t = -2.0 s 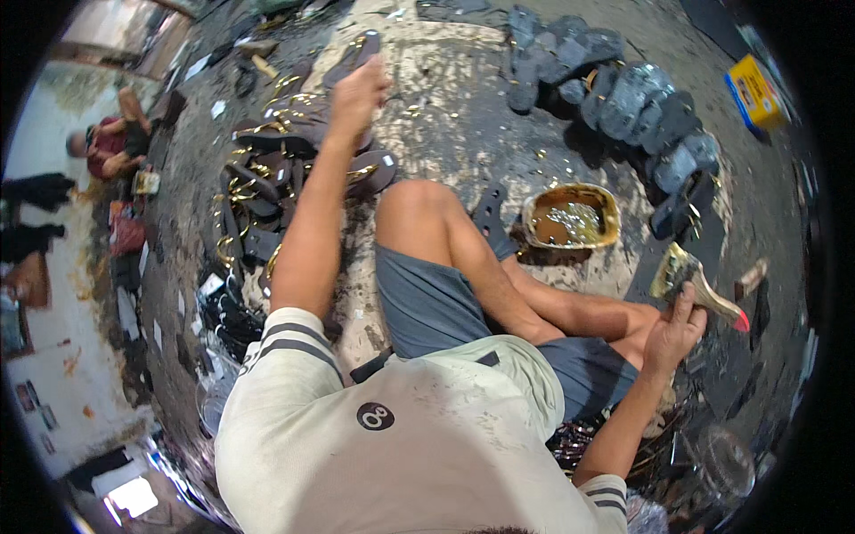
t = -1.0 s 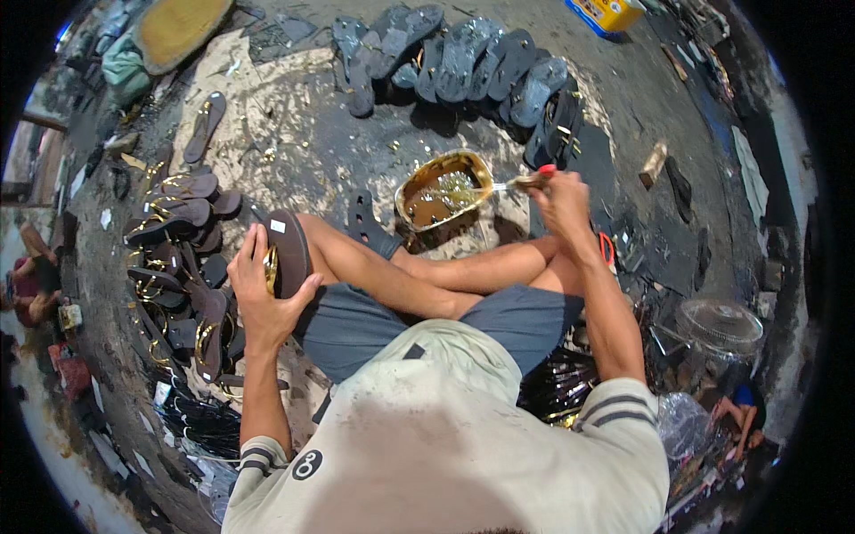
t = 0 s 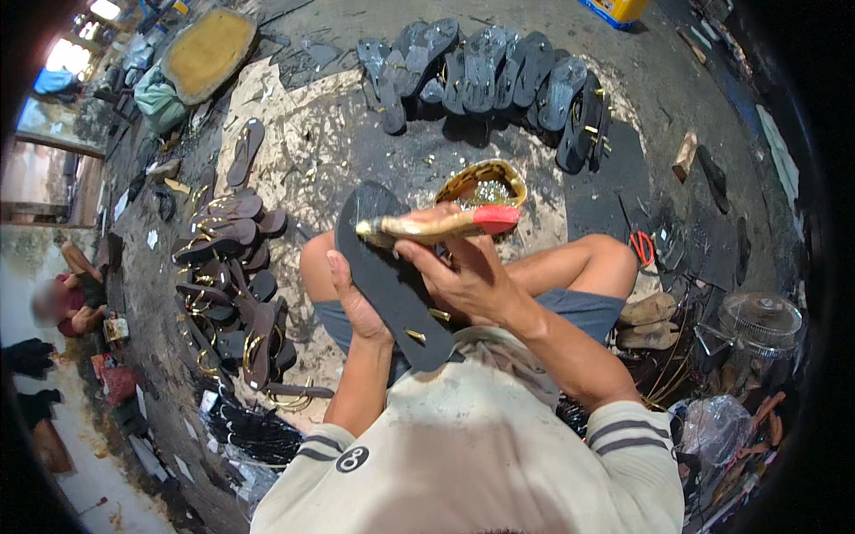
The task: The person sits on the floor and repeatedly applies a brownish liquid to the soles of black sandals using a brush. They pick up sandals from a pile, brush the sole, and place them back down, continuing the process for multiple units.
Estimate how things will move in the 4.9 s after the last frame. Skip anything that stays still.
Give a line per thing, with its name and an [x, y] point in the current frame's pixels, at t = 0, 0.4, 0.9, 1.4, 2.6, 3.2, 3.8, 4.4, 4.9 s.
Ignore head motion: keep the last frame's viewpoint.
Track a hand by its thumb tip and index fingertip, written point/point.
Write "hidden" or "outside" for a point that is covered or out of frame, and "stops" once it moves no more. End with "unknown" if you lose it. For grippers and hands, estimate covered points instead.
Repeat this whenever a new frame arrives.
wooden brush with red tip: [438, 226] [467, 186] [571, 149] [441, 223] [607, 142] [581, 146] [550, 151] [506, 166] [541, 169]
black-soled sandal with gold straps: [394, 278] [411, 333] [392, 218] [393, 188] [334, 95] stops
black-soled sandal with gold straps: hidden hidden hidden hidden hidden hidden hidden [234, 319] [317, 281]
left hand: [322, 257]/[386, 214] [354, 315]/[421, 300] [354, 211]/[402, 204] [355, 180]/[406, 165] [269, 137]/[263, 133] [196, 262]/[199, 269] [297, 311]/[278, 290] [230, 316]/[223, 317] [329, 311]/[305, 273]
right hand: [410, 234]/[411, 209] [473, 203]/[475, 193] [536, 168]/[535, 167] [421, 239]/[411, 220] [578, 146]/[580, 150] [602, 124]/[618, 130] [540, 158]/[541, 166] [501, 183]/[503, 172] [536, 180]/[539, 169]

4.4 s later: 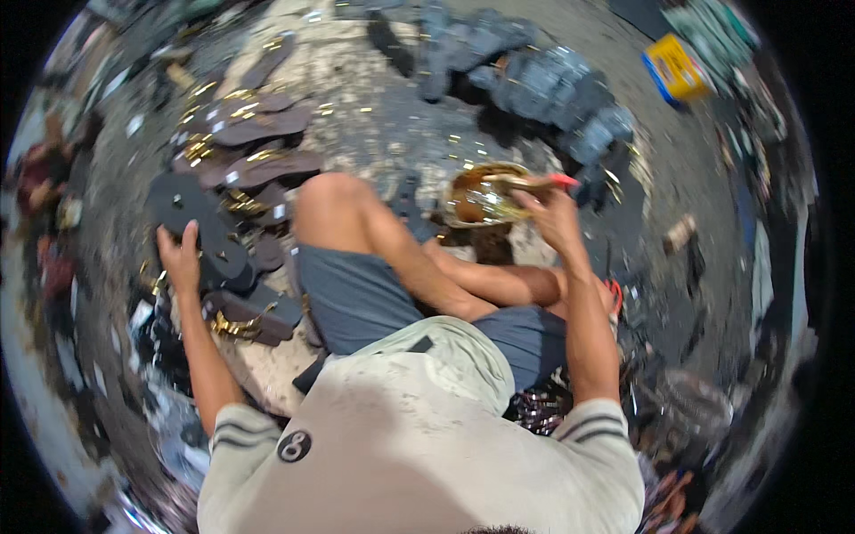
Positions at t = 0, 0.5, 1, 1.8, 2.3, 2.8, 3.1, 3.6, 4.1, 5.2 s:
wooden brush with red tip: [532, 183] [563, 200] [641, 200] [481, 182] [511, 185] [578, 204] [513, 187] [460, 212] [552, 174] [545, 216]
black-soled sandal with gold straps: [200, 230] [322, 219] [335, 205] [410, 255] [403, 291] [391, 205] [441, 152] [434, 140] [446, 38] [456, 27]
left hand: [198, 225]/[188, 224] [323, 257]/[307, 206] [355, 218]/[318, 161] [361, 184]/[429, 167] [358, 253]/[423, 235] [353, 194]/[415, 192] [403, 132]/[456, 128] [399, 131]/[454, 126] [416, 15]/[450, 33] [333, 230]/[313, 180]
right hand: [522, 195]/[525, 186] [556, 208]/[560, 199] [633, 198]/[626, 192] [436, 204]/[449, 179] [500, 196]/[506, 192] [565, 215]/[575, 213] [482, 192]/[488, 182] [441, 214]/[442, 190] [509, 188]/[515, 168] [554, 216]/[559, 208]

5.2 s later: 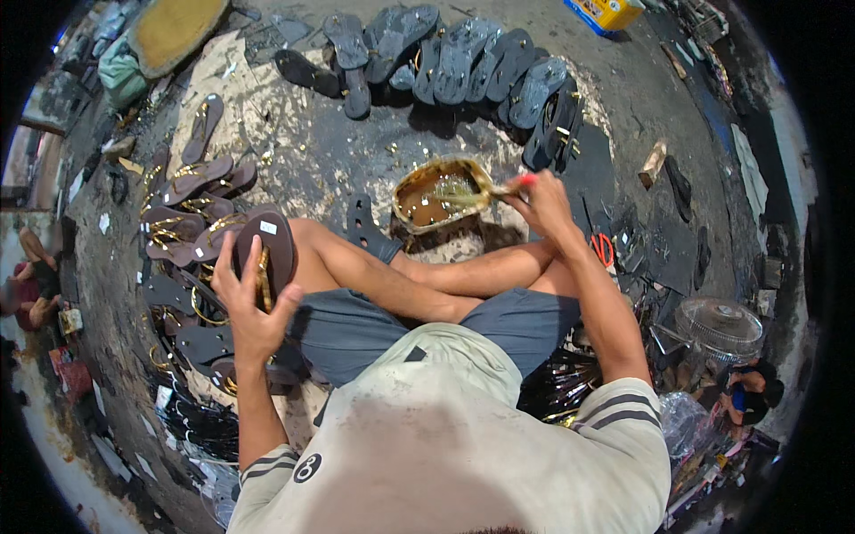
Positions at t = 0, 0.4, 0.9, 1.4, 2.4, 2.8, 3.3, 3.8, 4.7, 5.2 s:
wooden brush with red tip: [497, 191] [406, 176] [389, 181] [443, 170] [422, 258] [388, 155] [631, 207] [527, 164] [563, 149] [492, 139]
black-soled sandal with gold straps: [267, 260] [303, 259] [348, 276] [355, 312] [337, 175] [376, 210] [524, 90] [541, 88] stops
black-soled sandal with gold straps: hidden hidden hidden hidden [234, 245] [234, 245] [234, 245] [217, 241] [236, 261] [250, 315]
left hand: [288, 281]/[254, 243] [255, 232]/[292, 204] [275, 243]/[332, 200] [293, 287]/[356, 243] [295, 170]/[357, 142] [319, 186]/[378, 162] [488, 65]/[486, 85] [231, 239]/[216, 233] [220, 257]/[212, 233] [252, 273]/[260, 229]
right hand: [506, 187]/[509, 177] [393, 183]/[392, 166] [358, 228]/[361, 199] [435, 187]/[440, 174] [391, 265]/[391, 238] [382, 212]/[371, 195] [605, 218]/[624, 194] [511, 175]/[508, 169] [544, 153]/[546, 143] [461, 154]/[456, 140]

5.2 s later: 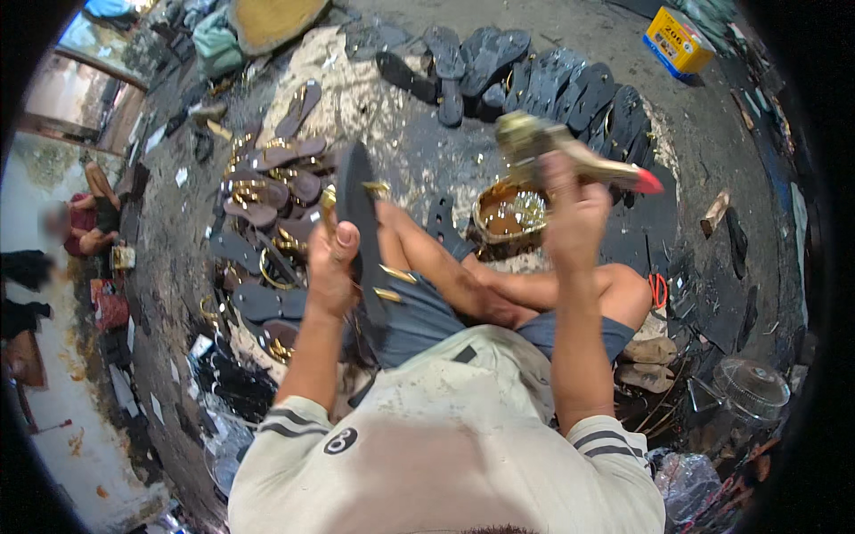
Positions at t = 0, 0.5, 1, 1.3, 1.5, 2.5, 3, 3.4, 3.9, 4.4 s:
wooden brush with red tip: [574, 156] [457, 200] [486, 145] [518, 196] [558, 174] [469, 212] [582, 254] [674, 230] [624, 198] [536, 181]
black-soled sandal with gold straps: [358, 240] [418, 252] [437, 255] [438, 314] [418, 287] [464, 186] [516, 191] [566, 139] [607, 95] [607, 95]
black-soled sandal with gold straps: hidden [304, 237] [304, 237] [304, 237] [304, 237] [304, 237] [304, 237] [305, 237] [306, 237] [354, 259]
left hand: [350, 227]/[360, 197] [348, 225]/[414, 192] [368, 236]/[427, 203] [380, 294]/[449, 289] [378, 288]/[426, 276] [412, 170]/[464, 164] [499, 154]/[538, 169] [518, 81]/[526, 84] [292, 248]/[282, 228] [355, 260]/[342, 233]
right hand: [547, 164]/[544, 153] [424, 221]/[431, 192] [467, 176]/[473, 156] [518, 208]/[522, 199] [542, 190]/[544, 178] [458, 230]/[461, 209] [553, 268]/[564, 248] [659, 230]/[660, 221] [606, 196]/[602, 190] [533, 195]/[537, 185]

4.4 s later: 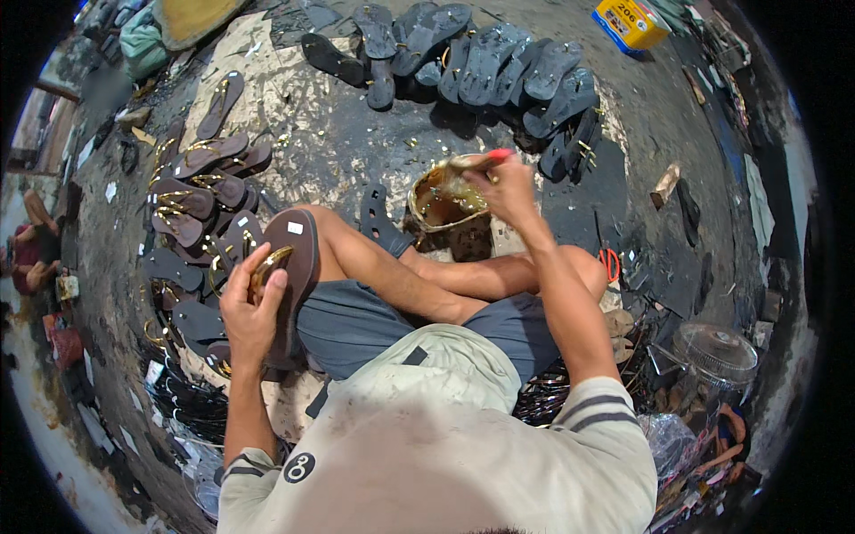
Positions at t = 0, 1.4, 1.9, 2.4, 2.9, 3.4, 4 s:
wooden brush with red tip: [478, 163] [434, 193] [464, 170] [536, 176] [437, 145] [461, 239] [615, 195]
black-soled sandal with gold straps: [283, 274] [376, 264] [395, 319] [373, 147] [398, 173] [405, 158] [482, 27]
black-soled sandal with gold straps: hidden [242, 271] [242, 271] [242, 271] [242, 271] [242, 271] [215, 264]
left hand: [284, 273]/[268, 245] [313, 222]/[388, 187] [346, 314]/[403, 294] [334, 151]/[392, 136] [343, 157]/[402, 143] [379, 137]/[430, 144] [235, 209]/[208, 201]
right hand: [475, 178]/[479, 167] [403, 212]/[409, 186] [470, 186]/[472, 176] [508, 178]/[502, 165] [409, 207]/[401, 180] [444, 262]/[442, 236] [601, 198]/[593, 193]

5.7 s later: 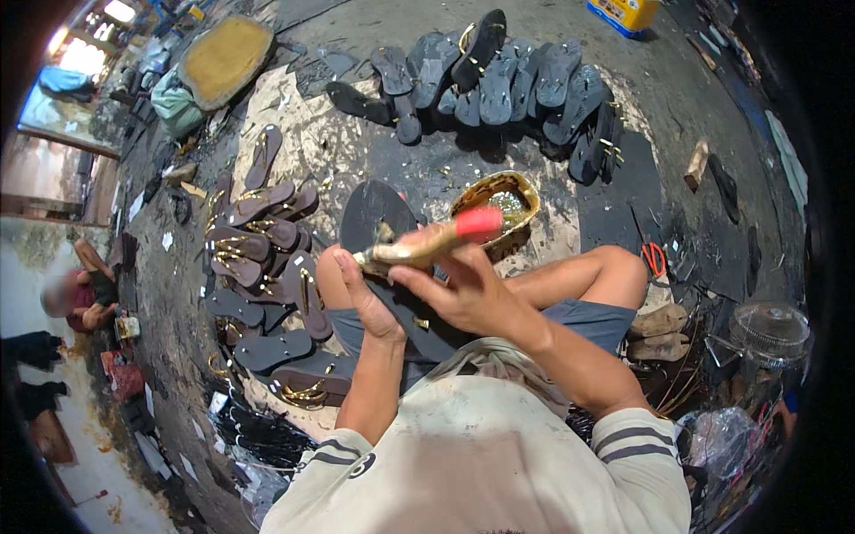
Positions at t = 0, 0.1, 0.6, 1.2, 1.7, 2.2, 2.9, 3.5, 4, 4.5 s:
wooden brush with red tip: [427, 240] [435, 226] [500, 180] [595, 158] [481, 242] [444, 204] [499, 227] [640, 181] [575, 160] [529, 160]
black-soled sandal with gold straps: [398, 274] [406, 276] [413, 309] [402, 219] [410, 192] [420, 199] [427, 184] [487, 80] stops
black-soled sandal with gold straps: [307, 294] [307, 294] [307, 294] [307, 294] [307, 294] [307, 294] [307, 294] [310, 289] [312, 286] [329, 283]
left hand: [336, 252]/[384, 211] [338, 254]/[388, 212] [361, 291]/[426, 265] [359, 219]/[411, 203] [358, 183]/[410, 164] [377, 195]/[427, 174] [389, 171]/[443, 169] [420, 60]/[433, 67] [320, 282]/[299, 275] [348, 296]/[307, 261]
right hand: [405, 260]/[400, 235] [408, 254]/[408, 230] [488, 198]/[494, 187] [563, 179]/[570, 183] [446, 263]/[445, 238] [429, 250]/[420, 234] [478, 253]/[477, 229] [617, 184]/[613, 183] [548, 172]/[546, 173] [519, 180]/[521, 168]

